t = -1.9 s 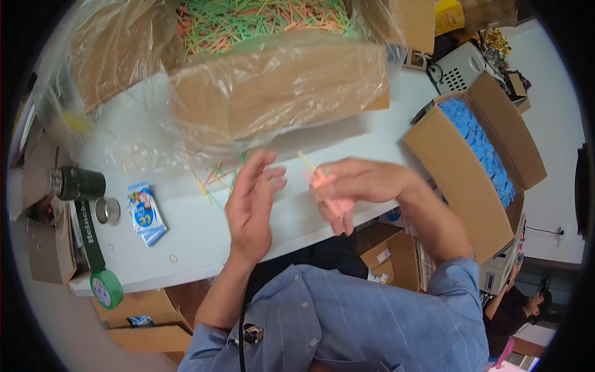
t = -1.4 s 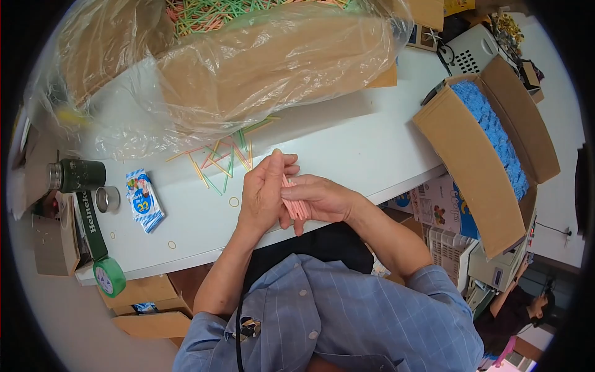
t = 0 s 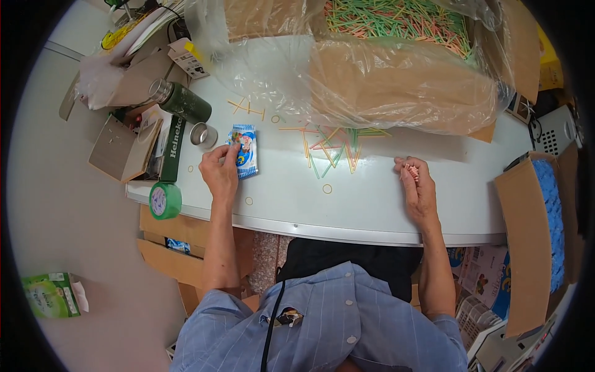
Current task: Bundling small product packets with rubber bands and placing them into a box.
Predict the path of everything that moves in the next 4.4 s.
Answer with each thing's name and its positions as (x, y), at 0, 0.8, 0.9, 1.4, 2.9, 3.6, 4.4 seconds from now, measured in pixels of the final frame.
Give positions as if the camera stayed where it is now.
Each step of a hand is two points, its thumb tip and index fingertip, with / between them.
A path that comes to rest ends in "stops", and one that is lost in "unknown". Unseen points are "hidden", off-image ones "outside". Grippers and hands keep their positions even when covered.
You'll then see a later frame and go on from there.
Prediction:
bunch of pink candy sticks: (414, 173) (419, 168) (431, 174) (428, 183) hidden hidden hidden
blue and white candy packet: (244, 150) (354, 173) (361, 185) (379, 208) (448, 191) stops
blue and white candy packet: hidden (245, 151) (245, 151) (245, 151) (239, 151) (238, 152) (231, 148)
left hand: (234, 145)/(229, 149) (352, 164)/(354, 167) (359, 178)/(361, 181) (376, 202)/(378, 199) (243, 148)/(219, 147) (230, 148)/(226, 148) (217, 148)/(219, 150)
right hand: (405, 170)/(403, 163) (417, 163)/(415, 157) (438, 165)/(435, 159) (435, 175)/(432, 163) (467, 168)/(476, 160) (464, 25)/(461, 15) (478, 30)/(479, 30)

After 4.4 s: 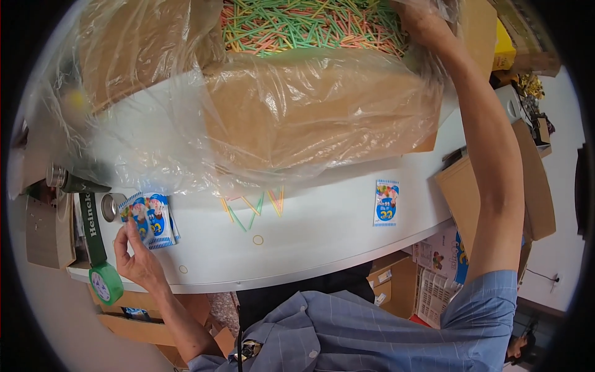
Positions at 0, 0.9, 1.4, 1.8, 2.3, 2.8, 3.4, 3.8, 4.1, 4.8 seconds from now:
blue and white candy packet: (143, 217) (245, 222) (283, 227) (305, 238) (311, 245) (311, 249) (306, 242) (354, 220) (378, 203) (381, 203)
bunch of green candy sticks: hidden (341, 198) (359, 196) (363, 210) (365, 212) (346, 225) (321, 230) hidden hidden hidden
left hand: (130, 224)/(132, 224) (238, 215)/(242, 206) (276, 221)/(279, 216) (297, 233)/(299, 228) (302, 242)/(304, 238) (305, 242)/(308, 232) (299, 233)/(303, 224) (249, 224)/(239, 217) (147, 214)/(127, 214) (145, 216)/(131, 213)
right hand: (410, 16)/(410, 16) (335, 199)/(331, 192) (356, 190)/(347, 188) (375, 199)/(361, 198) (380, 199)/(366, 198) (350, 219)/(334, 220) (326, 240)/(313, 213) (356, 213)/(357, 198) (384, 193)/(394, 176) (402, 13)/(403, 13)

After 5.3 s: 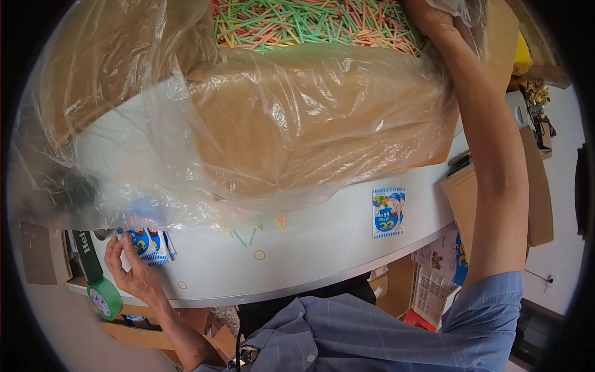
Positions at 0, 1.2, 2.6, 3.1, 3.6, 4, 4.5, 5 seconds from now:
blue and white candy packet: (141, 236) (368, 234) (322, 254) (321, 262) (325, 264) (325, 261) (319, 248) (386, 215)
bunch of green candy sticks: hidden (335, 265) (355, 227) (373, 228) (365, 245) hidden hidden hidden
left hand: (125, 240)/(124, 241) (357, 223)/(354, 226) (316, 243)/(316, 232) (314, 252)/(317, 246) (320, 258)/(321, 246) (320, 255)/(320, 242) (307, 249)/(304, 240) (146, 229)/(122, 227)
right hand: outside (341, 233)/(312, 246) (369, 213)/(359, 210) (389, 215)/(380, 211) (376, 235)/(366, 230) (352, 231)/(326, 235) (330, 254)/(326, 239) (399, 198)/(414, 183)

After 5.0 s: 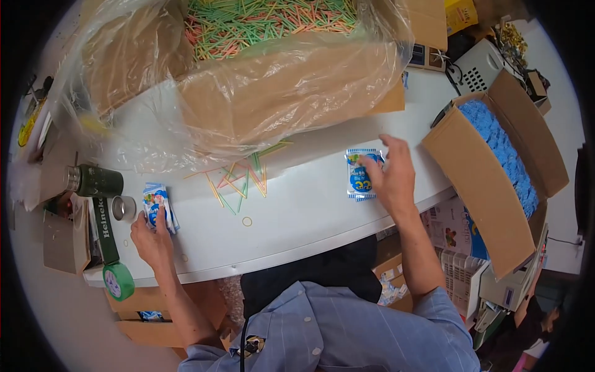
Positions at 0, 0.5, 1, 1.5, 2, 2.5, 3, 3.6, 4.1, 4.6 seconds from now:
bunch of yellow and green candy sticks: hidden hidden hidden hidden outside (295, 184) (302, 219) (306, 190) (323, 182) (322, 181)
left hand: (157, 210)/(138, 212) (161, 209)/(143, 215) (161, 218)/(147, 219) (162, 217)/(148, 218) (147, 221)/(130, 217) (321, 242)/(253, 154) (321, 255)/(294, 172) (289, 223)/(265, 178) (163, 202)/(140, 203) (150, 202)/(146, 204)
right hand: (370, 155)/(381, 137) outside outside outside outside (295, 163)/(281, 175) (294, 211)/(284, 219) (300, 194)/(292, 191) (316, 182)/(310, 175) (316, 181)/(310, 176)

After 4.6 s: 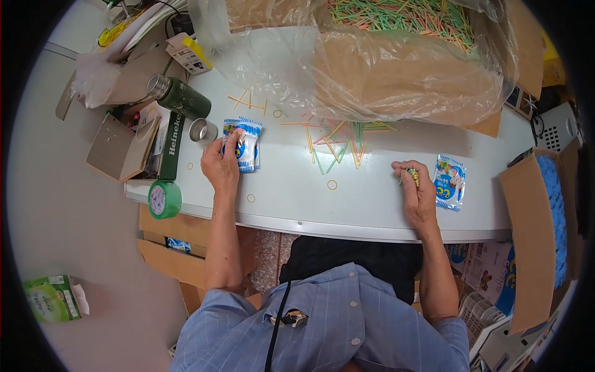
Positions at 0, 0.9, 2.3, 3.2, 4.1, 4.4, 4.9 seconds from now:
blue and white candy packet: (240, 144) (245, 143) (369, 203) (380, 215) (381, 216) (374, 202) (436, 186)
bunch of yellow and green candy sticks: (411, 176) (415, 175) (414, 174) (427, 180) (394, 195) (384, 186) hidden
left hand: (234, 136)/(228, 137) (224, 138)/(232, 137) (363, 197)/(365, 198) (370, 204)/(373, 202) (377, 205)/(380, 197) (367, 195)/(370, 185) (276, 150)/(259, 136)
right hand: (406, 173)/(402, 167) (410, 171)/(405, 166) (409, 171)/(405, 164) (439, 169)/(430, 161) (405, 188)/(391, 175) (394, 199)/(388, 176) (436, 179)/(444, 170)

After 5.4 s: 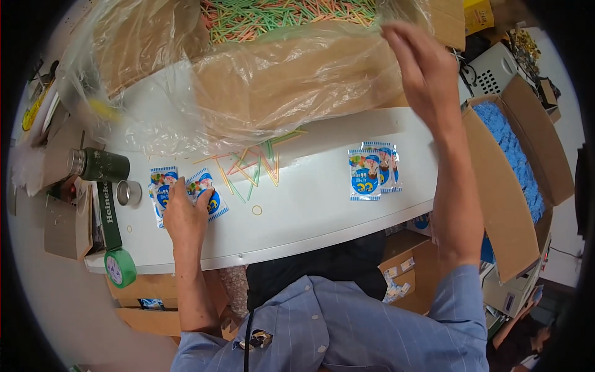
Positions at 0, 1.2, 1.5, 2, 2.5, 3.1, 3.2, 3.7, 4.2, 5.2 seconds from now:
blue and white candy packet: (205, 194) (225, 198) (222, 199) (297, 208) (248, 201) (290, 223) (294, 209) (292, 217) (286, 221) (319, 241)
bunch of green candy sticks: hidden hidden outside (343, 84) (317, 173) (333, 204) (331, 207) (327, 209) (338, 205) (339, 205)
left hand: (206, 192)/(179, 181) (222, 196)/(213, 196) (217, 192)/(203, 187) (287, 188)/(300, 189) (251, 192)/(239, 183) (291, 210)/(278, 200) (295, 197)/(280, 186) (291, 202)/(292, 199) (282, 216)/(284, 211) (312, 232)/(318, 225)
right hand: (392, 40)/(389, 33) outside outside (307, 221)/(298, 230) (311, 179)/(305, 171) (329, 190)/(320, 193) (323, 199)/(315, 200) (324, 199)/(315, 201) (337, 193)/(327, 193) (341, 201)/(325, 202)

